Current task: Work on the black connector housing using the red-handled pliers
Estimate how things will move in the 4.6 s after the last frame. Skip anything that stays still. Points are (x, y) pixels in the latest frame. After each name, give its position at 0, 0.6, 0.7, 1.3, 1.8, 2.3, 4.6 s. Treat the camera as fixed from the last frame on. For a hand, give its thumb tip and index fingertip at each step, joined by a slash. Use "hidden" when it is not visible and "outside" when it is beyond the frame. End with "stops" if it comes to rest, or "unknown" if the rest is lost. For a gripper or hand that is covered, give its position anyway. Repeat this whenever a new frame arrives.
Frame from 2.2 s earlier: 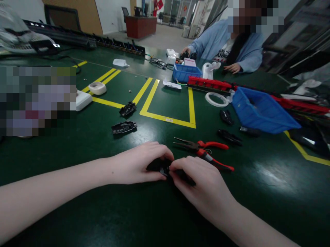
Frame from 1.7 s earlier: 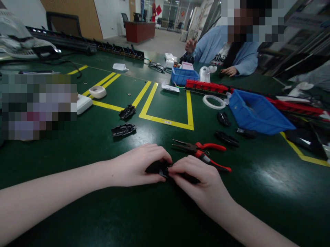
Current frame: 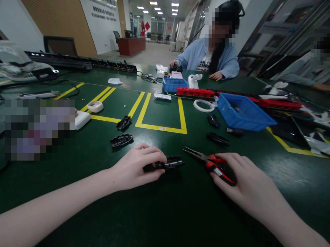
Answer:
black connector housing: (166, 164) (168, 160) (169, 160) (167, 167) (168, 167) (168, 167) (172, 167)
red-handled needle-nose pliers: (210, 162) (213, 169) (212, 173) (203, 178) stops
left hand: (162, 170)/(165, 166) (168, 167)/(171, 162) (168, 168)/(170, 163) (169, 180)/(169, 171) (170, 179)/(170, 170) (169, 177)/(171, 169) (171, 205)/(179, 207)
right hand: (213, 172)/(214, 158) (220, 177)/(214, 157) (217, 182)/(211, 161) (206, 186)/(203, 165) (203, 189)/(202, 166) (204, 185)/(205, 169) (202, 185)/(203, 170)

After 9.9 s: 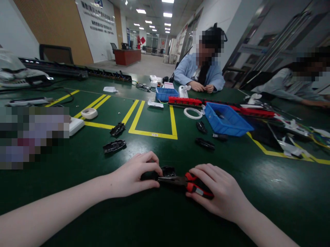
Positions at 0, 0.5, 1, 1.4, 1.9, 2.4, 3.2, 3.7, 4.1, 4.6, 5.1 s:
red-handled needle-nose pliers: (189, 182) (191, 182) (195, 182) (193, 184) (191, 185) (194, 186) (198, 187) (198, 188) (197, 189) (197, 188) (198, 183)
left hand: (157, 183)/(162, 178) (156, 186)/(159, 180) (153, 186)/(161, 178) (153, 182)/(161, 177) (153, 181)/(160, 177) (156, 180)/(160, 180) (159, 177)/(162, 181) (161, 183)/(161, 186) (160, 183)/(162, 188) (161, 185)/(161, 188) (164, 189)/(165, 167)
right hand: (190, 189)/(189, 172) (191, 189)/(192, 170) (195, 188)/(194, 168) (195, 190)/(192, 170) (192, 192)/(190, 174) (195, 192)/(192, 172) (196, 192)/(195, 170) (196, 193)/(195, 173) (195, 195)/(193, 173) (195, 195)/(193, 172) (196, 190)/(195, 171)

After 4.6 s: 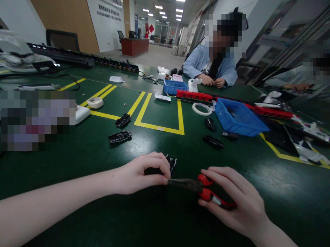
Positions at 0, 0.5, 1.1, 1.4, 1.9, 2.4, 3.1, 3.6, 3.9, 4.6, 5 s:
black connector housing: (170, 165) (165, 168) (163, 165) (161, 164) (161, 167) (162, 169) stops
red-handled needle-nose pliers: (205, 187) (207, 182) (200, 179) (199, 179) (197, 179) (195, 180) stops
left hand: (168, 180)/(168, 184) (170, 185)/(172, 162) (161, 173)/(170, 161) (161, 169)/(166, 156) (160, 175)/(168, 163) (162, 178)/(167, 165) (163, 182)/(166, 166) (162, 180)/(166, 172) (162, 183)/(164, 174) (162, 182)/(164, 174) (162, 179)/(164, 175)
right hand: (202, 193)/(202, 170) (203, 189)/(204, 169) (199, 186)/(198, 169) (198, 186)/(198, 169) (195, 186)/(196, 171) (194, 187)/(194, 172) stops

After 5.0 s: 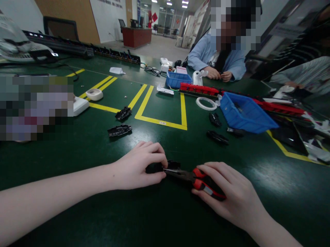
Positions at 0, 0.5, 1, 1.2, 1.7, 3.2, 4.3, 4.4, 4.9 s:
left hand: (163, 174)/(165, 170) (161, 170)/(164, 170) (162, 165)/(165, 168) (162, 166)/(165, 168) (158, 170)/(172, 156) (159, 175)/(166, 168) (159, 174)/(163, 167) (159, 174)/(163, 167) (162, 176)/(167, 156)

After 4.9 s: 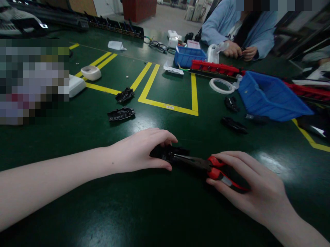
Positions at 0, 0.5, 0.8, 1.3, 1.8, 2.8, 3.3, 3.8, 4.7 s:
red-handled needle-nose pliers: (213, 167) (212, 168) (211, 169) (212, 170) (211, 169) (211, 168) (211, 167) (220, 165) (227, 153)
left hand: (170, 166)/(176, 145) (169, 169)/(172, 158) (169, 169)/(173, 159) (169, 169)/(172, 160) (171, 164)/(174, 159) (171, 166)/(174, 159) (171, 164)/(175, 159) (171, 165)/(174, 159) (176, 164)/(179, 157)
right hand: (211, 176)/(210, 157) (210, 176)/(210, 157) (210, 177)/(209, 158) (211, 177)/(211, 158) (211, 177)/(208, 158) (214, 175)/(208, 155) (210, 175)/(208, 153) (219, 171)/(218, 149) (221, 161)/(223, 145)

